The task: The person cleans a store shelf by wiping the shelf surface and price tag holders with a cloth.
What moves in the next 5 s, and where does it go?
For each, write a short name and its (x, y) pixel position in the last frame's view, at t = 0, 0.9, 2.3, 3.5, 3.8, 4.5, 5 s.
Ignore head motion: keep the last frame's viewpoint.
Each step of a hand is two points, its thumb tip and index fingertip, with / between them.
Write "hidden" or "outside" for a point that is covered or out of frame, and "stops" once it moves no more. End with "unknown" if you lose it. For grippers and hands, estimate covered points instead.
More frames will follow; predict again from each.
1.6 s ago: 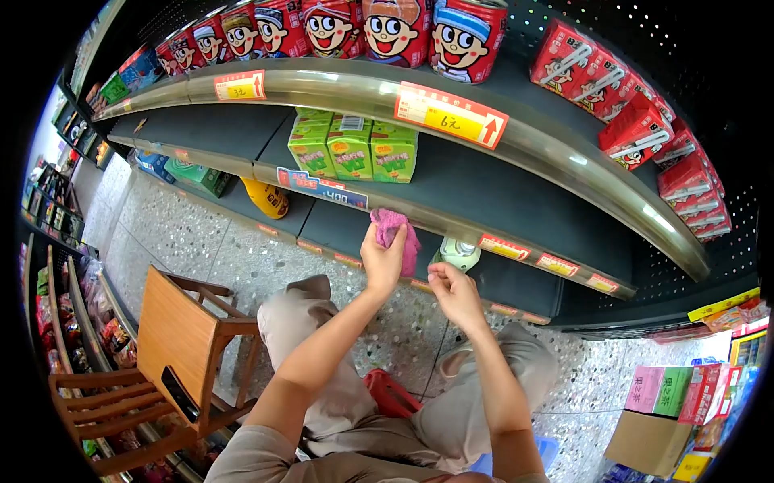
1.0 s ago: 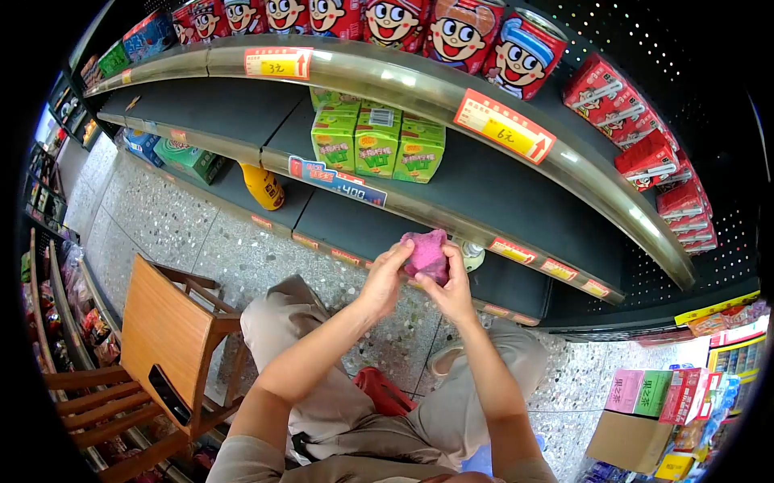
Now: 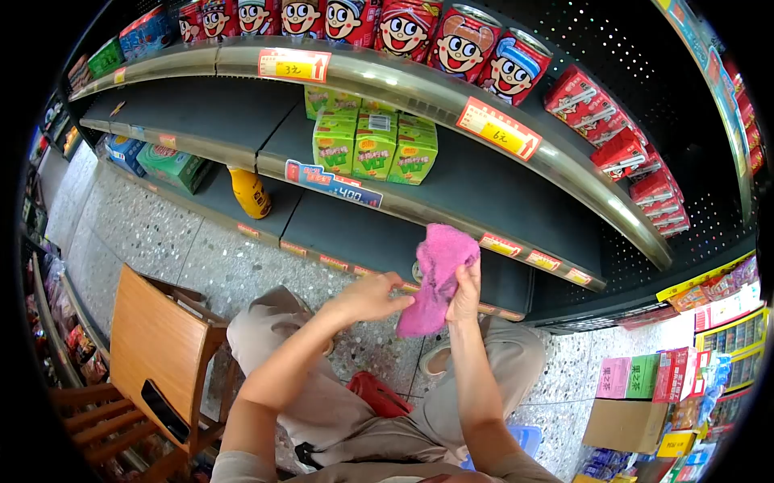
pink cleaning cloth: (440, 272) (423, 227) (418, 294) (416, 220) (417, 220) (429, 239) (406, 219)
left hand: (412, 301)/(398, 287) (371, 273)/(360, 260) (390, 237)/(391, 234) (391, 245)/(390, 239) (391, 245)/(390, 240) (386, 247)/(385, 243) (392, 247)/(390, 242)
right hand: (453, 264)/(459, 240) (423, 249)/(421, 221) (424, 255)/(427, 245) (416, 211)/(419, 206) (417, 212)/(421, 208) (435, 219)/(438, 212) (407, 207)/(409, 200)

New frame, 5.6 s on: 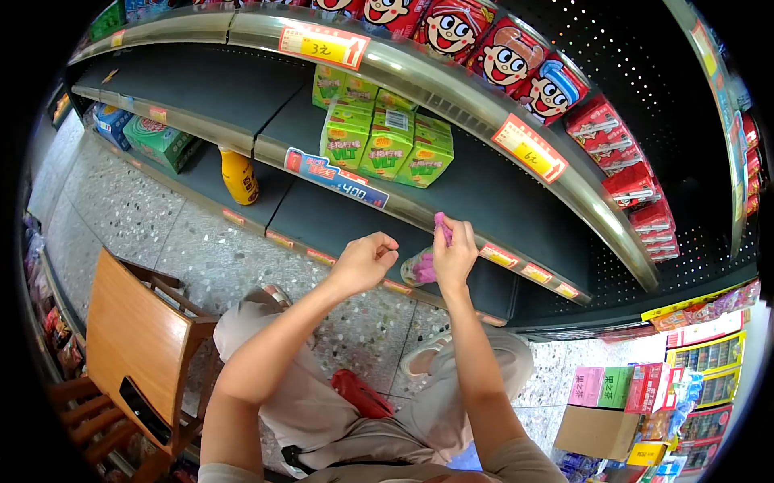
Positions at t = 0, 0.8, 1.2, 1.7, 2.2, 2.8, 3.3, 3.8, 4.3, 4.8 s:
pink cleaning cloth: (434, 245) (412, 224) (414, 223) (429, 246) (408, 217) (410, 237) (411, 252) (389, 244) (409, 262) (411, 256)
left hand: (395, 255)/(392, 247) (394, 256)/(391, 249) (400, 257)/(398, 250) (391, 258)/(388, 251) (396, 258)/(393, 251) (380, 238)/(373, 228) (312, 196)/(348, 202) (311, 191)/(353, 194) stops
right hand: (440, 225)/(445, 220) (413, 212)/(416, 204) (415, 214)/(417, 208) (436, 224)/(440, 217) (407, 208)/(409, 199) (415, 214)/(417, 205) (418, 223)/(421, 215) (396, 211)/(397, 202) (417, 228)/(418, 218) (416, 233)/(416, 225)

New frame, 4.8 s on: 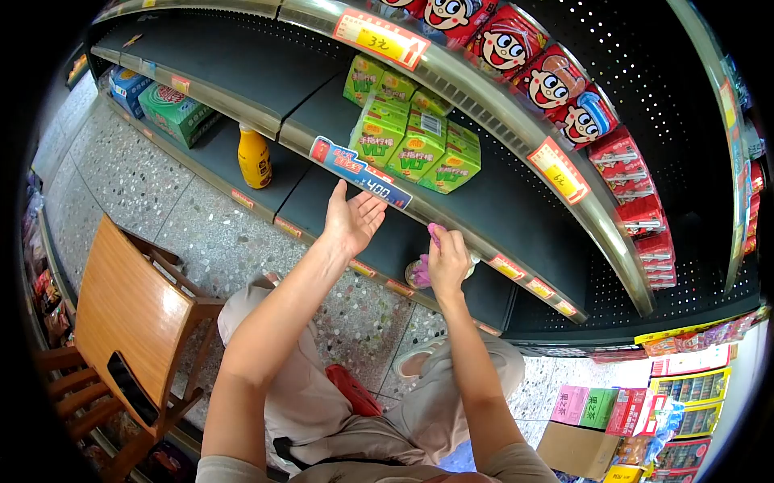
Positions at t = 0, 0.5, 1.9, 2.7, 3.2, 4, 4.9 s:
pink cleaning cloth: (427, 260) (405, 251) (421, 262) (400, 254) (416, 256) (388, 231) (400, 245)
right hand: (434, 237)/(435, 229) (414, 225)/(415, 216) (427, 235)/(431, 226) (404, 221)/(406, 212) (429, 218)/(434, 212) (403, 196)/(407, 187) (414, 204)/(420, 198)

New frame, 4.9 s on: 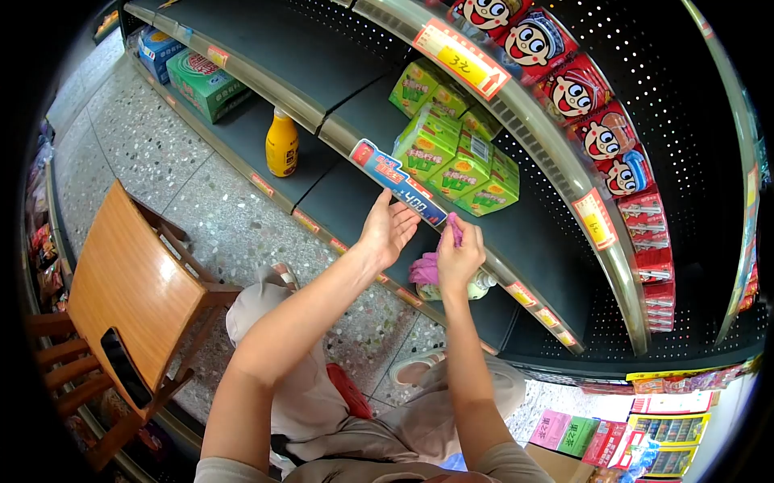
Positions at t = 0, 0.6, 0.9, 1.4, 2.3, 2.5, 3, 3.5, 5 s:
pink cleaning cloth: (431, 262) (421, 251) (433, 270) (423, 248) (431, 271) (430, 273) (412, 257) (425, 273) (413, 255)
left hand: (385, 186)/(413, 202) (385, 186)/(415, 201) (385, 187)/(414, 203) (387, 186)/(415, 201) (385, 186)/(414, 203) (385, 186)/(414, 202) (385, 185)/(415, 201) (383, 185)/(414, 201) (407, 214)/(429, 223)
right hand: (450, 224)/(456, 219) (434, 216)/(440, 208) (449, 235)/(455, 228) (432, 225)/(439, 216) (444, 238)/(449, 232) (442, 239)/(445, 233) (420, 224)/(422, 217) (435, 237)/(437, 230) (396, 298)/(399, 283)

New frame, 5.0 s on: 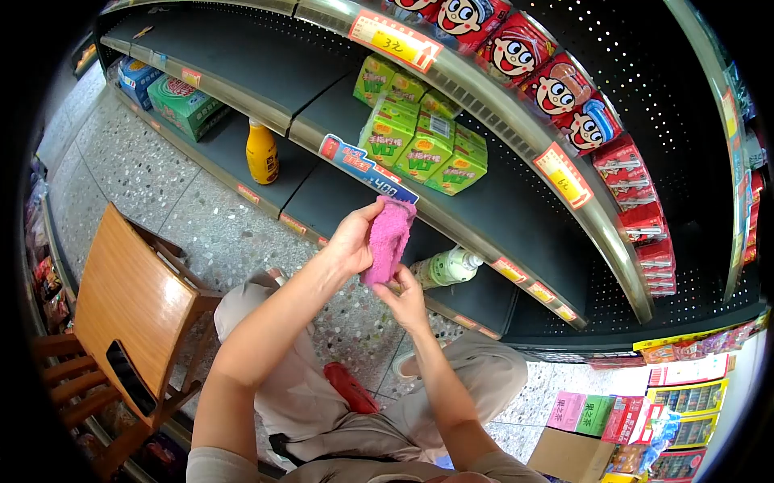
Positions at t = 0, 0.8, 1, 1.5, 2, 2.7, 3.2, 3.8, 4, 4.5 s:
pink cleaning cloth: (388, 239) (427, 237) (422, 220) (399, 243) (410, 202) (399, 195) (410, 202) (393, 186) (385, 182) (403, 194)
left hand: (377, 199)/(400, 205) (365, 213)/(360, 209) (365, 210)/(364, 208) (367, 203)/(369, 202) (360, 201)/(364, 201) (340, 183)/(360, 188) (332, 173)/(357, 179) (329, 169)/(354, 174) stops
right hand: (377, 283)/(379, 269) (431, 223)/(437, 216) (423, 212)/(433, 201) (438, 218)/(431, 201) (409, 211)/(409, 193) (404, 212)/(395, 186) (417, 224)/(407, 196) (397, 206)/(387, 180) (388, 199)/(379, 175) (409, 212)/(398, 186)

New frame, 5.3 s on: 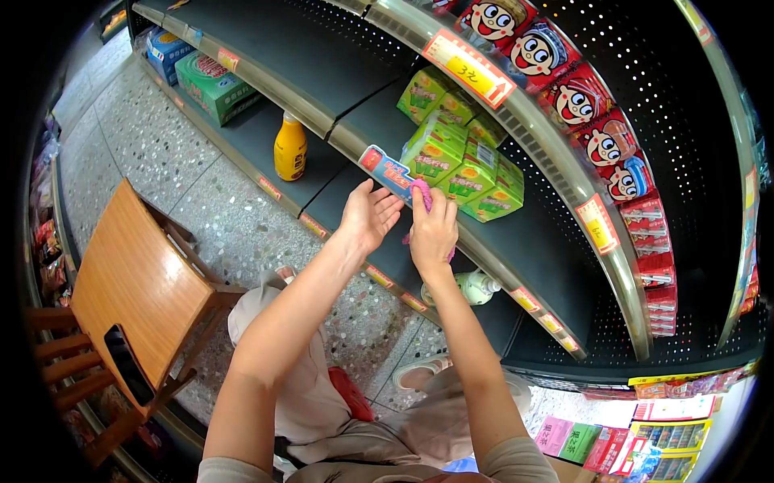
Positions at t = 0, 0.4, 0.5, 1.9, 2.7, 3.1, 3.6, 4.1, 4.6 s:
pink cleaning cloth: (422, 197) (432, 217) (437, 224) (432, 224) (406, 199) (426, 223) (415, 212) (411, 214) (422, 215)
left hand: (368, 178)/(391, 189) (368, 179)/(392, 189) (368, 179)/(393, 189) (365, 180)/(391, 189) (366, 179)/(390, 189) (365, 180)/(391, 189) (365, 178)/(391, 189) (354, 173)/(380, 179) (350, 169)/(379, 175)
right hand: (420, 211)/(419, 189) (434, 230)/(431, 209) (440, 238)/(437, 218) (436, 240)/(431, 219) (406, 214)/(404, 197) (430, 238)/(424, 220) (416, 228)/(412, 211) (416, 230)/(410, 210) (426, 227)/(422, 207)

